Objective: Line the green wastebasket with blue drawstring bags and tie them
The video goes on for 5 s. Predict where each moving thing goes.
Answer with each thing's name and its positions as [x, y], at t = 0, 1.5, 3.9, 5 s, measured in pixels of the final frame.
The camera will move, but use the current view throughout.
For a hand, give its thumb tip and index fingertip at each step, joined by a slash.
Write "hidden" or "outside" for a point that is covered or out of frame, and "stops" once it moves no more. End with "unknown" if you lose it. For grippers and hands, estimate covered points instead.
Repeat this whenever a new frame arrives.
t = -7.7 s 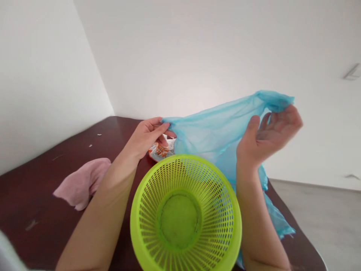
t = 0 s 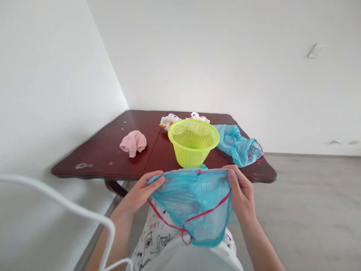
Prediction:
blue drawstring bag: [193, 202] [216, 73] [196, 127] [192, 135]
left hand: [163, 178]/[161, 175] [174, 89]/[178, 107] [191, 128]/[198, 127] [167, 139]/[164, 143]
right hand: [229, 170]/[223, 177] [232, 109]/[237, 113] [200, 137]/[198, 136] [220, 143]/[218, 138]

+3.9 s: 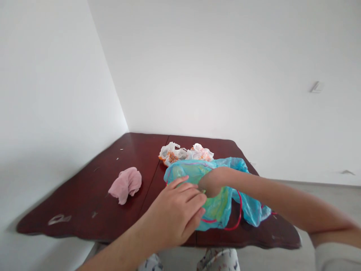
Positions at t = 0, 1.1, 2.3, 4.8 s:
blue drawstring bag: [202, 190] [200, 191] [197, 201] [190, 210]
crumpled white and orange plastic bag: [172, 154] [172, 154] [172, 154] [208, 174]
left hand: [197, 206]/[206, 202] [165, 200]/[161, 201] [191, 198]/[195, 195] [209, 177]/[203, 163]
right hand: [206, 193]/[203, 194] [230, 204]/[227, 196] [210, 189]/[201, 183] [205, 170]/[197, 164]

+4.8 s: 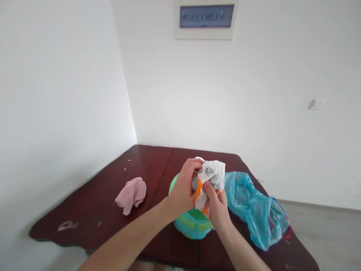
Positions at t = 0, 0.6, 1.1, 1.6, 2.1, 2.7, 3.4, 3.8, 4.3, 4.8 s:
blue drawstring bag: [191, 217] [191, 217] [191, 217] [191, 217] [197, 202] [196, 199] [201, 207] [199, 199] [199, 197] [199, 194]
crumpled white and orange plastic bag: [209, 183] [206, 215] [220, 216] [196, 200] stops
left hand: [209, 184]/[204, 171] [214, 226]/[215, 203] [223, 211]/[229, 194] [182, 223]/[186, 197] [175, 226]/[179, 221] [189, 234]/[196, 229] [181, 218]/[176, 224] [173, 188]/[168, 199] [188, 175]/[178, 189] [170, 168]/[171, 183]
right hand: [206, 179]/[199, 173] [199, 207]/[186, 195] [238, 226]/[231, 192] [195, 191]/[195, 190] [224, 233]/[220, 229] [206, 234]/[201, 234] [214, 223]/[222, 234] [212, 218]/[226, 219] [213, 204]/[227, 207] [218, 190]/[227, 201]

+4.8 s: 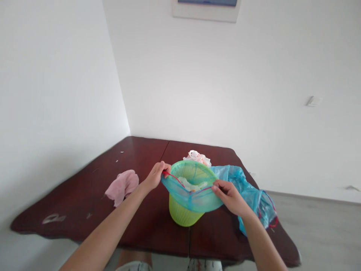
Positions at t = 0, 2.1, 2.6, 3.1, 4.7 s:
blue drawstring bag: [192, 190] [199, 215] [193, 206] [193, 193] hidden
left hand: [163, 162]/[164, 178] [137, 193]/[136, 197] [168, 129]/[171, 130] unknown
right hand: [212, 185]/[220, 195] [275, 203]/[264, 206] [254, 146]/[237, 153] [253, 131]/[224, 136] [209, 166]/[197, 173]

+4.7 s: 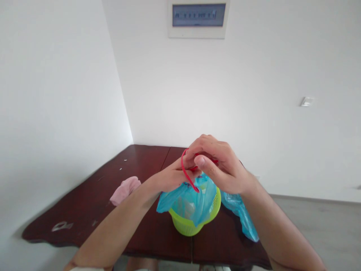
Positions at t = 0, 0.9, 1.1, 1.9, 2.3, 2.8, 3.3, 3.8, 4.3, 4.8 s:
blue drawstring bag: [191, 200] [184, 196] [184, 199] [178, 199] [180, 203] [189, 213] [202, 208] [198, 196] [191, 195] [225, 142]
right hand: [193, 160]/[187, 168] [198, 163]/[201, 165] [199, 163]/[198, 156] [191, 184]/[189, 189] [199, 183]/[195, 174] [192, 170]/[184, 170] [201, 158]/[200, 165] [214, 158]/[208, 164] [194, 172]/[192, 174] [245, 112]/[240, 113]

